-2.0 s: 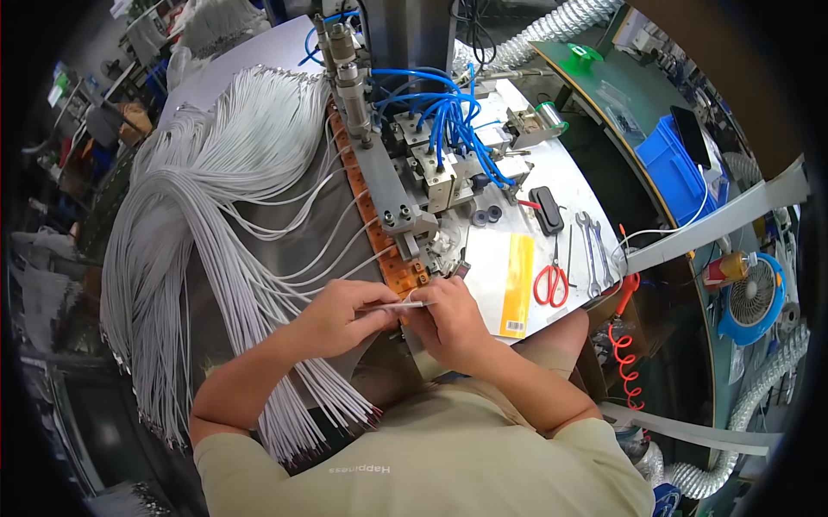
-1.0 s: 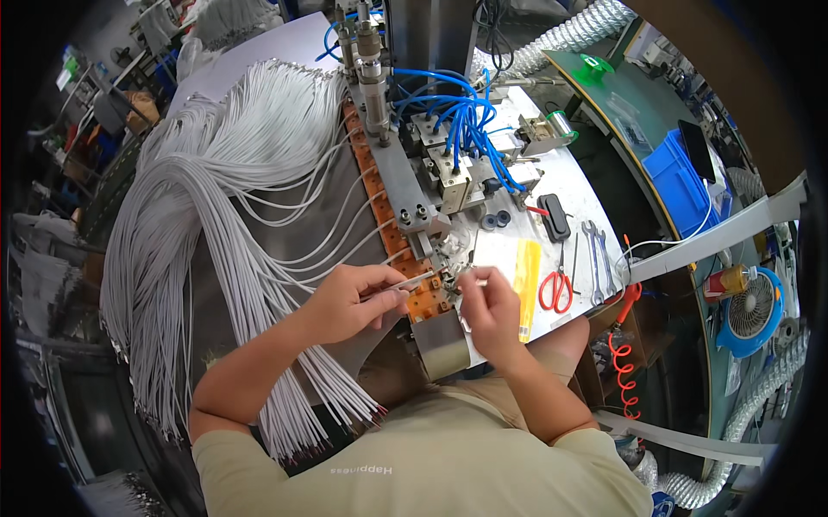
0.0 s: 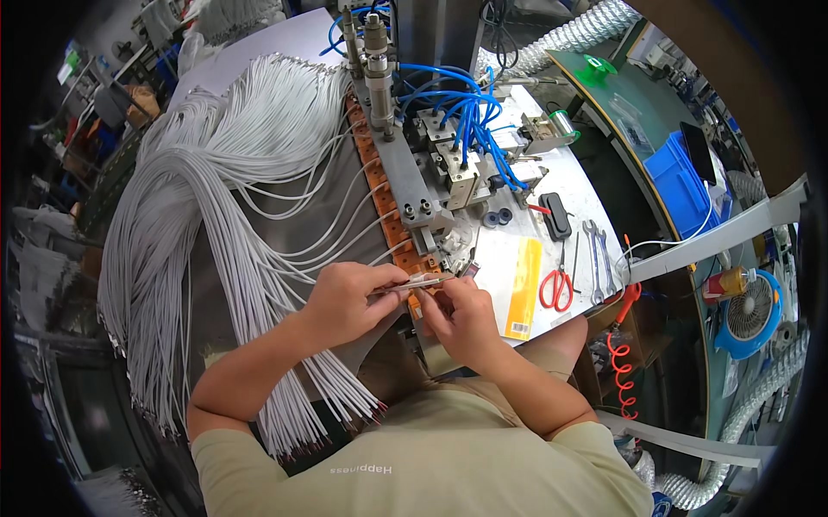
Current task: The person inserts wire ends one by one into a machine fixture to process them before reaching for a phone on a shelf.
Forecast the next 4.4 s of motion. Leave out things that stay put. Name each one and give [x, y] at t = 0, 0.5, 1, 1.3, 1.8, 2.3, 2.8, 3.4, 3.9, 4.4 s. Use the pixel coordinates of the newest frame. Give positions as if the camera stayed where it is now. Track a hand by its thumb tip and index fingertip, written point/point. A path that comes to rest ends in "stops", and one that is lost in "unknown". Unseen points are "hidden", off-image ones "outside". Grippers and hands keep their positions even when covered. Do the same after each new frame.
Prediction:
white cable: [399, 287] [400, 288] [399, 278] [415, 274] [387, 252] [387, 252] [387, 252] [387, 252] hidden hidden
white cable: hidden hidden hidden hidden [410, 284] [402, 285] [406, 288] [415, 273] [388, 252] [388, 252]
left hand: [395, 296]/[402, 282] [398, 305]/[410, 294] [403, 344]/[416, 334] [401, 301]/[412, 287] [402, 291]/[410, 285] [396, 296]/[406, 282] [398, 304]/[402, 305] [399, 300]/[409, 289] [402, 296]/[405, 291] [401, 297]/[403, 285]
right hand: [421, 294]/[421, 286] [422, 295]/[424, 282] [442, 260]/[447, 266] [444, 255]/[447, 267] [423, 299]/[431, 289] [415, 301]/[421, 292] [415, 295]/[424, 286] [441, 256]/[445, 266] [448, 293]/[453, 295] [414, 306]/[417, 294]

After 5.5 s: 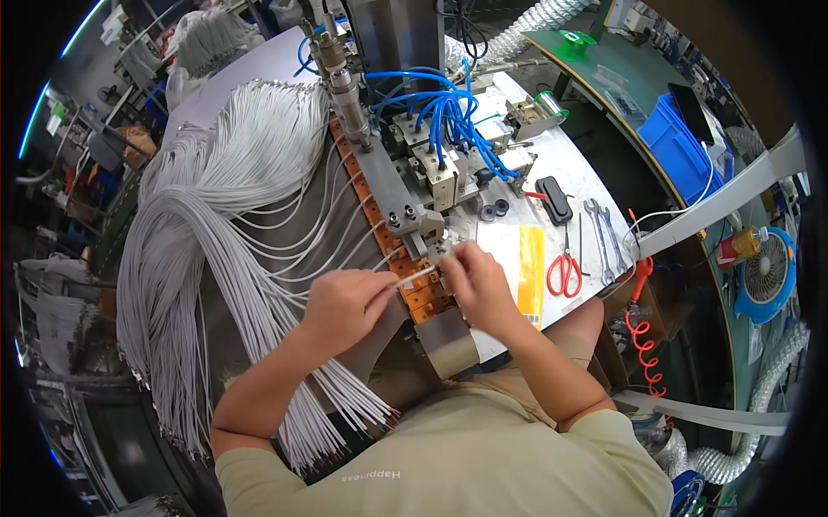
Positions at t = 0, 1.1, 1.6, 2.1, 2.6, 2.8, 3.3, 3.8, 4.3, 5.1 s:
large bundle of white cables: [212, 237] [212, 237] [212, 237] [241, 287] [238, 281] [233, 270] [229, 267] [214, 243] stops
handful of white cables: hidden hidden hidden hidden hidden hidden [302, 356] [345, 323] [375, 287] [377, 299]
white cable: [409, 278] [409, 282] [359, 286] [359, 286] [359, 286] [359, 286] [359, 286] [359, 286] hidden hidden
left hand: [392, 297]/[394, 293] [382, 301]/[387, 291] [338, 278]/[335, 261] [275, 351]/[268, 332] [290, 344]/[312, 327] [282, 339]/[296, 332] [287, 343]/[294, 342] [406, 356]/[415, 347] [399, 296]/[404, 289] [400, 308]/[399, 291]
right hand: [434, 272]/[445, 268] [443, 261]/[445, 270] [455, 262]/[457, 271] [420, 373]/[431, 368] [419, 378]/[427, 373] [426, 373]/[435, 367] [456, 336]/[462, 334] [454, 289]/[458, 288] [431, 296]/[438, 286] [419, 300]/[416, 290]

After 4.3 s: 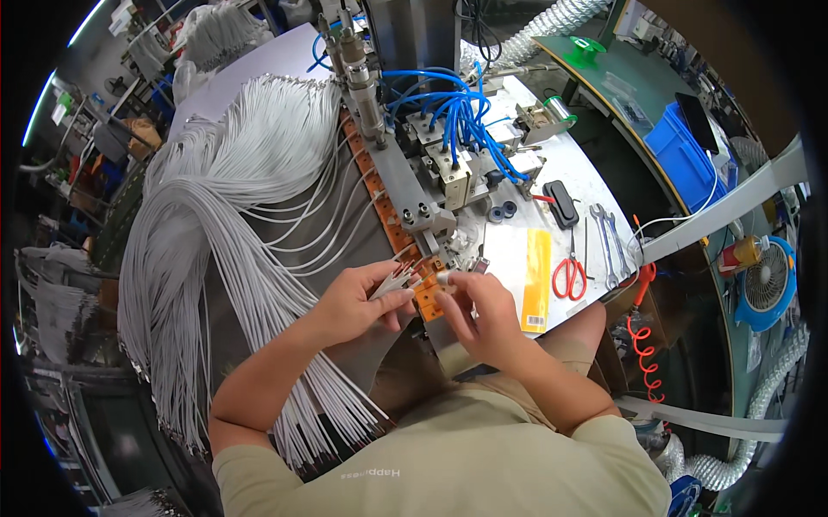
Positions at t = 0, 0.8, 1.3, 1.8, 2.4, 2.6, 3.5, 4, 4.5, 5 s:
handful of white cables: [386, 284] [388, 296] [387, 303] [381, 300] [401, 318] [388, 297] [387, 299] [385, 294] [391, 306] [383, 293]
white cable: hidden [402, 295] [407, 301] [421, 274] [429, 274] [397, 257] [397, 257] [397, 257] [397, 257] hidden
white cable: hidden hidden hidden hidden hidden hidden [407, 289] [402, 297] [418, 275] [397, 259]
left hand: [410, 294]/[414, 287] [410, 306]/[409, 288] [411, 308]/[410, 295] [391, 292]/[393, 275] [399, 319]/[408, 299] [401, 302]/[402, 289] [406, 301]/[406, 287] [394, 303]/[402, 285] [406, 327]/[415, 308] [405, 307]/[406, 292]
right hand: [441, 295]/[448, 284] [429, 298]/[427, 288] [424, 305]/[427, 293] [444, 262]/[453, 261] [449, 257]/[452, 265] [458, 258]/[460, 265] [419, 304]/[426, 296] [429, 282]/[437, 277] [446, 255]/[452, 265] [454, 282]/[458, 281]

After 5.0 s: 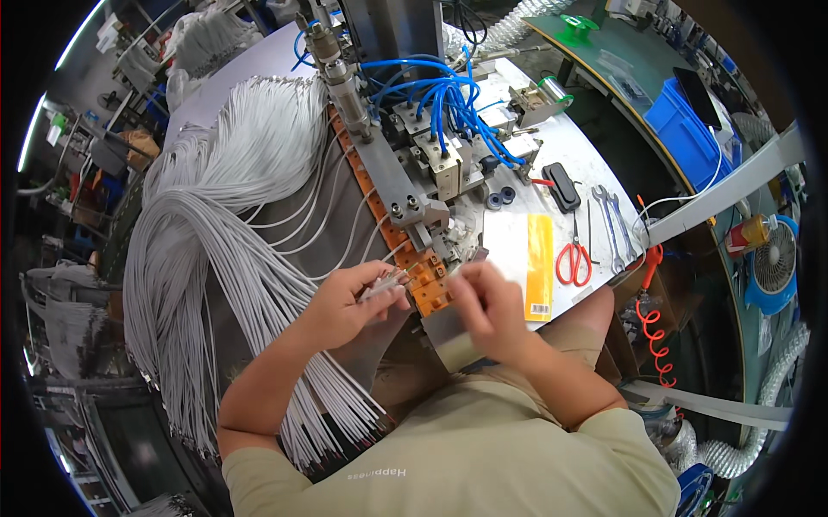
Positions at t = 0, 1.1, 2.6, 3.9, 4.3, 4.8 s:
handful of white cables: [378, 288] [381, 296] [404, 308] [383, 292] [379, 297] [392, 336]
white cable: hidden [394, 298] [425, 266] [388, 254] stops
left hand: [401, 301]/[402, 286] [399, 299]/[399, 285] [398, 314]/[406, 293] [401, 300]/[399, 286] [395, 303]/[402, 290] [391, 329]/[404, 314]
right hand: [449, 274]/[454, 272] [416, 295]/[415, 287] [444, 246]/[448, 256] [412, 295]/[416, 288] [417, 302]/[419, 291] [446, 251]/[453, 258]

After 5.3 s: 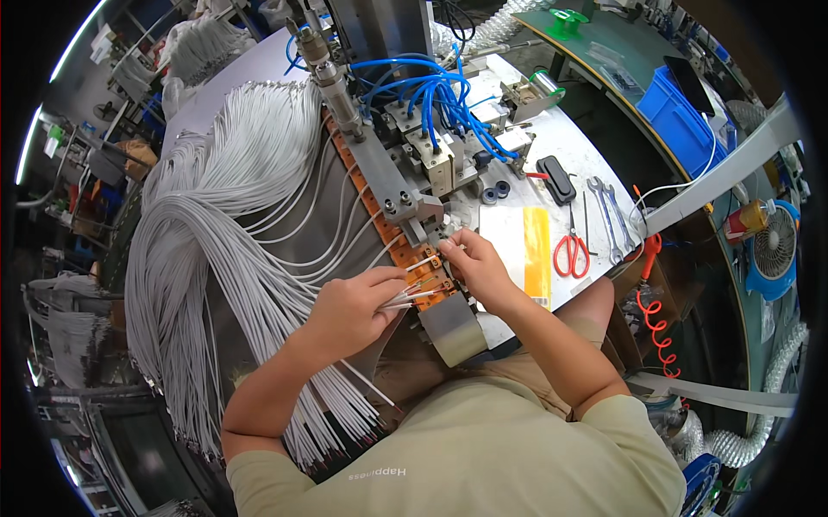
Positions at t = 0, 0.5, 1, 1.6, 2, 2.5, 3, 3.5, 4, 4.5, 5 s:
handful of white cables: [399, 301] [383, 290] [381, 294] [374, 321] [388, 303] [399, 302] [381, 282] [381, 290] [379, 293] [377, 299] [402, 306]
white cable: [418, 264] [385, 251] [385, 251] [385, 251] [385, 251] [385, 251] hidden hidden hidden hidden hidden
white cable: hidden [402, 282] [402, 285] [416, 264] [413, 267] [418, 265] [383, 252] stops
white cable: hidden hidden hidden hidden hidden hidden hidden [392, 285] [397, 284] [395, 292] [411, 268]
left hand: [396, 303]/[404, 282] [398, 297]/[401, 284] [395, 297]/[397, 281] [378, 308]/[390, 284] [395, 320]/[408, 298] [393, 315]/[404, 290] [395, 293]/[401, 286] [400, 298]/[395, 279] [396, 298]/[394, 283] [395, 300]/[399, 282] [406, 325]/[418, 307]
right hand: [441, 244]/[446, 252] [418, 288]/[421, 279] [414, 293]/[415, 283] [437, 255]/[447, 254] [440, 245]/[447, 251] [439, 244]/[446, 252] [444, 292]/[450, 289] [413, 297]/[413, 284] [410, 295]/[416, 288] [413, 294]/[420, 283] [438, 246]/[447, 252]

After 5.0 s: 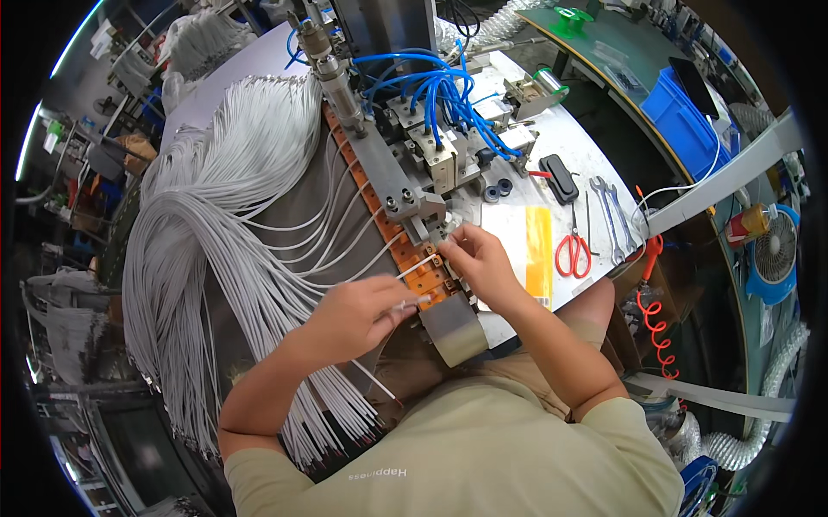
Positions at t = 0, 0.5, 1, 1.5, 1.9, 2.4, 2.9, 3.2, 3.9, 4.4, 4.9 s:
handful of white cables: [404, 305] [384, 280] [384, 284] [384, 287] [380, 283] [403, 300] [385, 278] [386, 283] [383, 295] [382, 282] [404, 288]
white cable: [414, 268] [379, 250] [379, 250] [379, 250] [379, 250] [379, 250] hidden hidden hidden hidden hidden
white cable: hidden hidden [400, 275] [400, 279] [399, 280] [421, 264] [385, 250] stops
white cable: hidden hidden hidden hidden hidden hidden hidden [401, 276] [399, 286] [408, 270] [421, 262]
left hand: [407, 325]/[419, 306] [397, 292]/[401, 282] [394, 287]/[400, 276] [397, 290]/[401, 282] [394, 290]/[399, 278] [402, 306]/[411, 290] [395, 292]/[403, 283] [397, 292]/[400, 277] [396, 296]/[399, 284] [389, 292]/[398, 272] [403, 307]/[413, 286]
right hand: [440, 244]/[449, 251] [451, 268]/[456, 268] [418, 290]/[418, 276] [413, 292]/[418, 279] [418, 270]/[430, 264] [441, 243]/[450, 250] [445, 280]/[449, 277] [422, 290]/[420, 279] [412, 295]/[414, 285] [432, 256]/[440, 254] [443, 245]/[451, 250]

